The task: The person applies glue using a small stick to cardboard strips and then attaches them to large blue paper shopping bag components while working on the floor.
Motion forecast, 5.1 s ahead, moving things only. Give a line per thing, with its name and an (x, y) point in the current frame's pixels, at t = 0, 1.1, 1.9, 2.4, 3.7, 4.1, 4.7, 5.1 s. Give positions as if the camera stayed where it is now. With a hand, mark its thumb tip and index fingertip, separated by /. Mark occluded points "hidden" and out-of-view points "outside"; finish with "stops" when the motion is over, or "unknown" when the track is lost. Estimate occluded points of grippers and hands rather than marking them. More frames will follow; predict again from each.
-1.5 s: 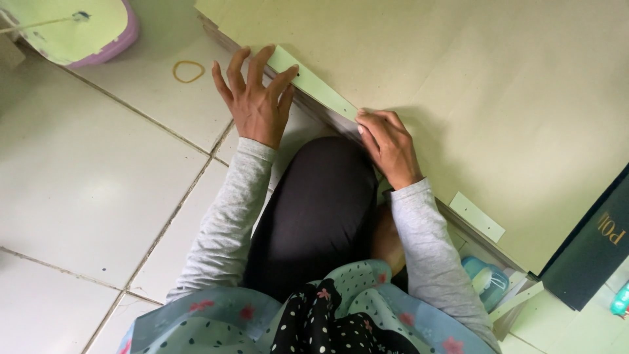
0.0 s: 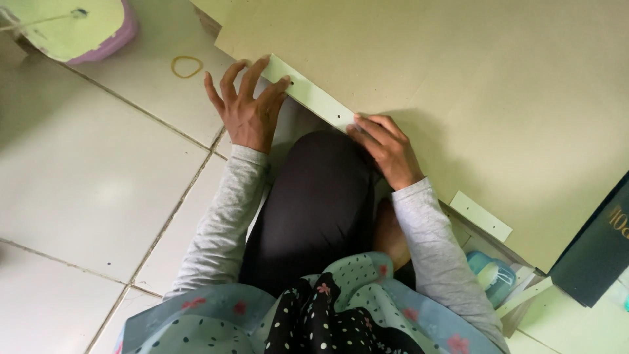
left hand: (290, 82)/(286, 84) (287, 86)/(285, 98) (287, 87)/(284, 97) (287, 87)/(284, 97) (335, 126)/(327, 109) (334, 126)/(327, 111) (334, 123)/(324, 110) (338, 124)/(323, 100)
right hand: (353, 132)/(347, 124) (350, 145)/(345, 135) stops

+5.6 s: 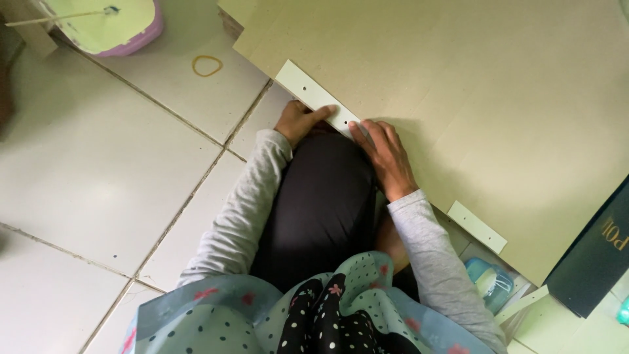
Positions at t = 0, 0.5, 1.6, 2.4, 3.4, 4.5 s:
navy POLO paper bag sheet: (452, 108) (451, 110) (456, 112) (458, 110) (456, 110) (457, 94)
white cardboard strip with two holes: (321, 101) (322, 103) (321, 103) (324, 106) (321, 100) (334, 89)
left hand: (335, 109)/(324, 109) (306, 86)/(299, 92) (307, 88)/(299, 94) (295, 82)/(292, 88) (320, 98)/(307, 101) (305, 94)/(320, 67)
right hand: (366, 146)/(352, 126) (367, 146)/(351, 127) (353, 130)/(351, 122) (354, 143)/(348, 129) (333, 127)/(326, 102) (355, 137)/(349, 111)

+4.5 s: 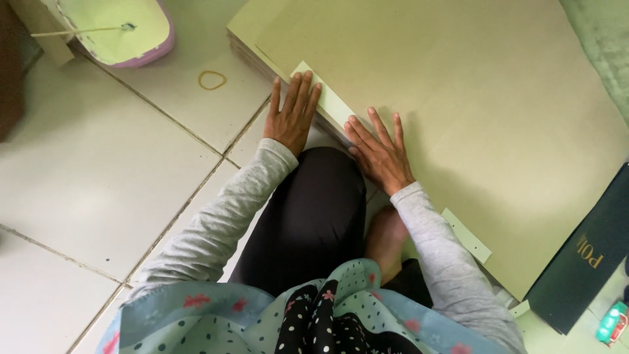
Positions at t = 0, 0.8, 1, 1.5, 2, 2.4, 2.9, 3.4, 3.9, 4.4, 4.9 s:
navy POLO paper bag sheet: (442, 113) (441, 116) (440, 116) (445, 118) (562, 178) (544, 150) (529, 164) (519, 162) (524, 164) (521, 161) (521, 159)
left hand: (304, 107)/(320, 83) (305, 111)/(320, 84) (305, 106)/(320, 83) (262, 38)/(268, 23) (501, 105)/(504, 105) (570, 246)/(564, 223) (462, 156)/(470, 117) (448, 166)/(463, 132) (451, 164)/(468, 131) (445, 154)/(455, 120) (444, 152)/(446, 117)
right hand: (350, 148)/(345, 124) (324, 119)/(320, 94) (349, 141)/(344, 118) (358, 156)/(359, 137) (579, 153)/(513, 113) (578, 219)/(582, 207) (503, 236)/(511, 227) (488, 236)/(496, 227) (492, 236)/(499, 226) (491, 232)/(497, 221) (489, 229)/(495, 219)

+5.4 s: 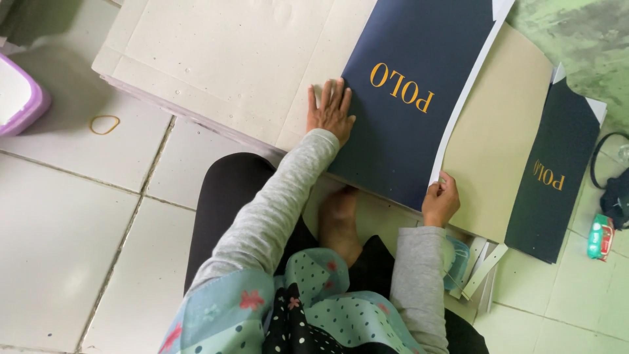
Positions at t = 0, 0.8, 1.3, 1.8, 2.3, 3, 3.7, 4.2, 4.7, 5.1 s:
navy POLO paper bag sheet: (437, 108) (438, 115) (439, 115) (439, 114) (440, 117) (422, 116) (417, 100) (424, 96) (421, 95) (422, 107)
left hand: (355, 118)/(348, 90) (335, 126)/(343, 96) (337, 118)/(345, 95) (339, 117)/(348, 92) (336, 122)/(345, 98) (346, 127)/(346, 93) (348, 126)/(346, 89) (349, 130)/(347, 90) (349, 133)/(347, 92) (345, 129)/(341, 92)
right hand: (439, 184)/(442, 172) (437, 187)/(440, 177) (315, 168)/(320, 141) (319, 169)/(319, 144) (315, 173)/(314, 166) (334, 64)/(345, 34) (353, 24)/(362, 1) outside outside (342, 88)/(338, 71)

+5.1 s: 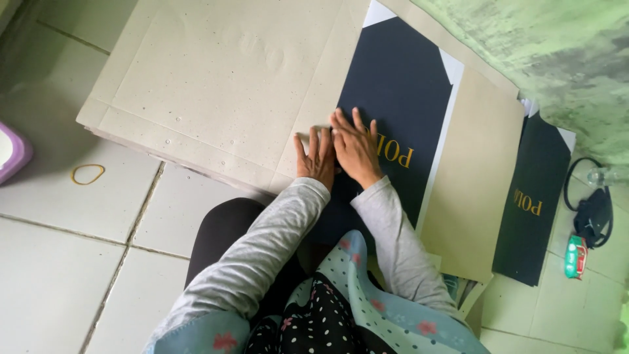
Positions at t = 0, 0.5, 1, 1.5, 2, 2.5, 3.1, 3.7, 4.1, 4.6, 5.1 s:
navy POLO paper bag sheet: (413, 152) (418, 157) (378, 139) (344, 126) (333, 130) (318, 123) (306, 113) (305, 115) (306, 116) (302, 118) (304, 122)
left hand: (338, 169)/(334, 134) (335, 217)/(327, 178) (287, 172)/(267, 132) (304, 165)/(302, 133) (347, 217)/(351, 175) (359, 163)/(357, 149) (335, 161)/(334, 144) (332, 162)/(333, 146) (336, 164)/(338, 147) (337, 163)/(350, 142) (349, 183)/(353, 142)
right hand: (336, 133)/(332, 116) (331, 138)/(328, 120) (397, 218)/(398, 205) (432, 233)/(441, 227) (435, 238)/(436, 239) (350, 209)/(357, 211) (378, 164)/(396, 145) (371, 164)/(389, 145) (372, 165)/(388, 145) (391, 169)/(394, 149) (391, 175)/(397, 153)

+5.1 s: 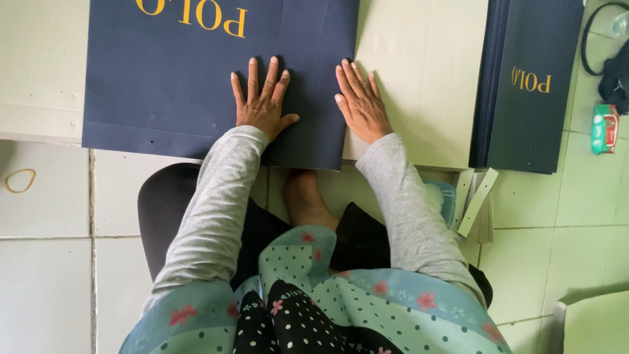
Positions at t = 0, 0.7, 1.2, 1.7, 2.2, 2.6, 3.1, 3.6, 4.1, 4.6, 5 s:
navy POLO paper bag sheet: (218, 64) (219, 68) (217, 69) (215, 71) (219, 71) (222, 59) (226, 52) (224, 48) (228, 47) (227, 38) (230, 32)
left hand: (298, 119)/(286, 71) (298, 121)/(286, 71) (297, 122)/(287, 72) (297, 122)/(285, 73) (296, 122)/(285, 73) (305, 106)/(290, 67) (313, 66)/(294, 29) (311, 64)/(299, 28) (309, 63)/(298, 43) (320, 29)/outside (320, 28)/outside
right hand: (338, 95)/(337, 67) (331, 133)/(335, 106) (328, 177)/(330, 150) (337, 170)/(328, 166) (340, 172)/(326, 165) (331, 182)/(322, 173) (340, 105)/(350, 76) (334, 80)/(349, 54) (340, 62)/(352, 33) (343, 30)/outside outside

